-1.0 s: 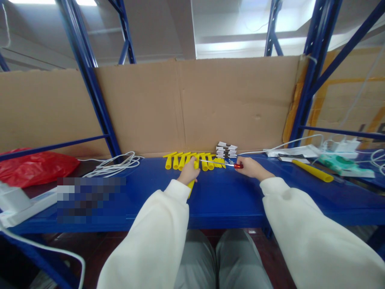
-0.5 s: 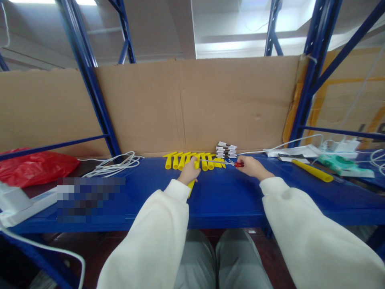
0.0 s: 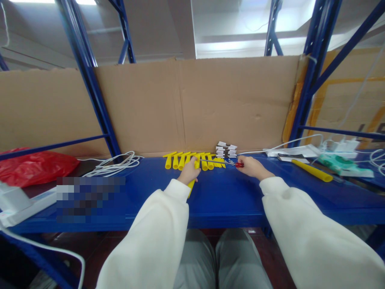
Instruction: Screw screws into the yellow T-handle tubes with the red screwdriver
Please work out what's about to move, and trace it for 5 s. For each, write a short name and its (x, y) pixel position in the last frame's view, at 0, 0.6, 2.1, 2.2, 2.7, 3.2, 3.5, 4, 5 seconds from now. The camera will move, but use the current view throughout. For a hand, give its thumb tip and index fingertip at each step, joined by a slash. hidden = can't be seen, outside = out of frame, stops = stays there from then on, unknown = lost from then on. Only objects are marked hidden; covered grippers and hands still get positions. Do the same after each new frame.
right hand: (238, 166)/(238, 166) (239, 165)/(238, 166) (240, 164)/(239, 166) (240, 164)/(239, 166) (235, 168)/(237, 169) (235, 170)/(237, 171) (234, 170)/(238, 172) (233, 171)/(238, 172) (231, 169)/(236, 175)

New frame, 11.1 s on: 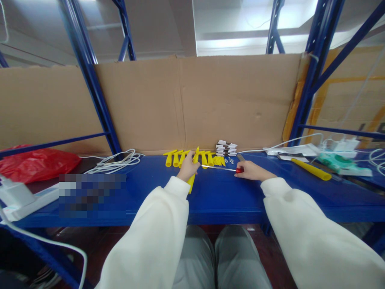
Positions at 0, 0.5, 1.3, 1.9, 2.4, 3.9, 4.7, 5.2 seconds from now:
yellow T-handle tube: (194, 170) (194, 170) (194, 170) (195, 171) (196, 170) (198, 172) (220, 163) (222, 165)
left hand: (198, 164)/(197, 154) (198, 164)/(198, 155) (198, 164)/(199, 155) (202, 164)/(201, 155) (203, 164)/(203, 155) (207, 167)/(205, 156) (226, 153)/(229, 150) (228, 156)/(233, 158)
right hand: (235, 174)/(240, 173) (233, 176)/(235, 175) (229, 168)/(230, 166) (201, 166)/(199, 165) (203, 165)/(200, 165) (228, 162)/(230, 160) (227, 146)/(232, 151) unknown

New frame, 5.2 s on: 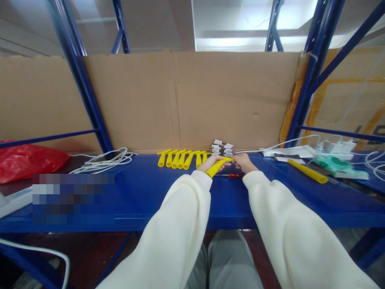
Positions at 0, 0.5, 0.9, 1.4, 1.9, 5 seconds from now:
yellow T-handle tube: (218, 166) (206, 157) (185, 158) (192, 164) (191, 166) (193, 167)
left hand: (224, 157)/(229, 159) (211, 148)/(209, 139) (192, 154)/(199, 145) (197, 163)/(205, 152) (197, 164)/(207, 159) (200, 165)/(208, 157)

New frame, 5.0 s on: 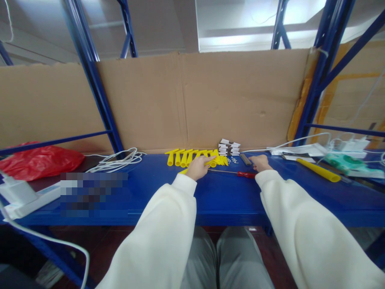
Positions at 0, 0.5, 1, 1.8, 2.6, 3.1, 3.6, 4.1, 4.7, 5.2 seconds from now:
left hand: (207, 164)/(215, 156) (208, 164)/(215, 156) (208, 165)/(215, 157) (214, 168)/(222, 161) (210, 169)/(216, 162) stops

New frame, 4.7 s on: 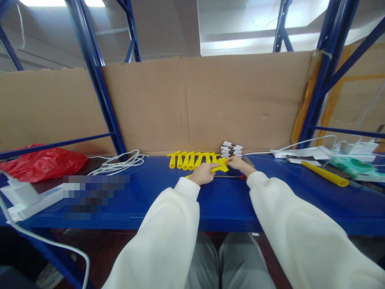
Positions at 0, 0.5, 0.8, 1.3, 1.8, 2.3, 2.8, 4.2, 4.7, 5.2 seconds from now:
yellow T-handle tube: (209, 171) (210, 172) (209, 171) (209, 171) (212, 169) (227, 157) (226, 152) (168, 160) stops
left hand: (213, 172)/(220, 165) (213, 173)/(220, 165) (213, 172)/(220, 165) (213, 173)/(218, 162) (214, 171)/(217, 157) (217, 168)/(218, 156) (215, 158)/(214, 150) (170, 163)/(169, 162) (181, 156)/(184, 153) (190, 158)/(194, 157)
right hand: (228, 164)/(224, 166) (230, 164)/(225, 166) (233, 161)/(226, 161) (227, 159)/(228, 161) (221, 164)/(219, 157) (242, 150)/(245, 146) (242, 148)/(246, 147) (232, 149)/(233, 148) (237, 148)/(240, 145) (292, 163)/(309, 158)

